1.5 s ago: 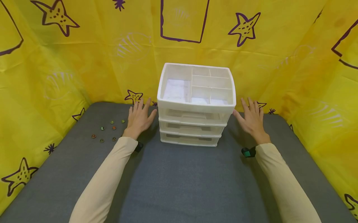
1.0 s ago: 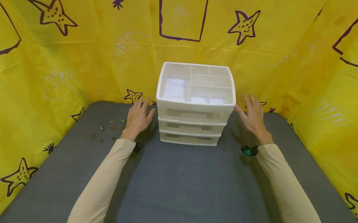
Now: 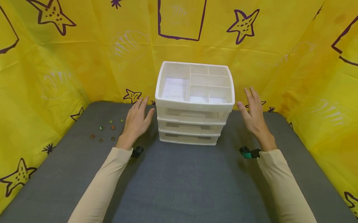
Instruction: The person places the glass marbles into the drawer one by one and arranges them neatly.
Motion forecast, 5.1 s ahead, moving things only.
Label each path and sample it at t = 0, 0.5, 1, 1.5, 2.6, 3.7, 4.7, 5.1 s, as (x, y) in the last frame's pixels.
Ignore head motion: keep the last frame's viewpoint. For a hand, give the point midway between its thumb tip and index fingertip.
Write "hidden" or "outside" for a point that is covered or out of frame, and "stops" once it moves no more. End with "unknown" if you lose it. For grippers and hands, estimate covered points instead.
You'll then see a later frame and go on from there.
left hand: (148, 102) (149, 103) (149, 105) (151, 106) (179, 117) (194, 122) (194, 118) (195, 118)

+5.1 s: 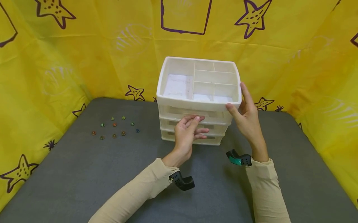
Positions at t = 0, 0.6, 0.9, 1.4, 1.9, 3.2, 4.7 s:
clear plastic drawer: (195, 115) (195, 119) (195, 121) (196, 124) (197, 127) (197, 130) (197, 131)
left hand: (198, 118) (197, 124) (197, 126) (198, 132) (198, 136) (198, 140) (198, 142)

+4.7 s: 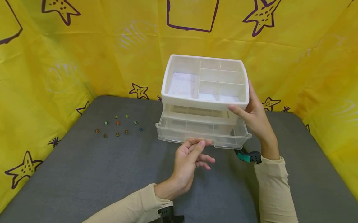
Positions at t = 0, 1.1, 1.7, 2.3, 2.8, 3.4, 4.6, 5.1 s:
left hand: (203, 143) (204, 158) (187, 151) (170, 145) (160, 136) (152, 127) (141, 127) (140, 131)

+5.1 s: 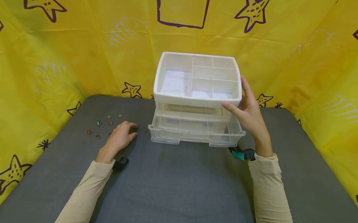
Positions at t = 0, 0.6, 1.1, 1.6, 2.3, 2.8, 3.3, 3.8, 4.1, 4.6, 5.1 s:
blue glass marble: hidden hidden hidden hidden hidden hidden hidden (136, 112) (139, 111) (146, 107) (158, 107)
left hand: (134, 130) (135, 134) (136, 133) (136, 132) (135, 132) (135, 131) (135, 120) (136, 113) (139, 112) (146, 108) (159, 108)

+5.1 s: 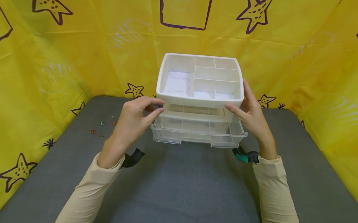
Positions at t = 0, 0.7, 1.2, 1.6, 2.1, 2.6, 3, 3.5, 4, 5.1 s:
blue glass marble: (161, 106) (183, 110) (192, 117) (194, 121) (196, 124) (197, 125) (202, 131) (202, 131) hidden hidden
left hand: (161, 108) (183, 113) (191, 121) (193, 125) (193, 127) (194, 128) (194, 127) (194, 123) (194, 117) (164, 112)

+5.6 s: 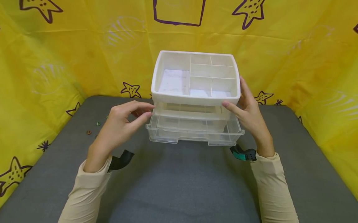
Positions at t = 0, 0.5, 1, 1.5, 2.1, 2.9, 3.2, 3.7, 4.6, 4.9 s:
left hand: (149, 113) (140, 113) (135, 112) (133, 115) (129, 122) (123, 129) (120, 131) (117, 133) (122, 132) (125, 129)

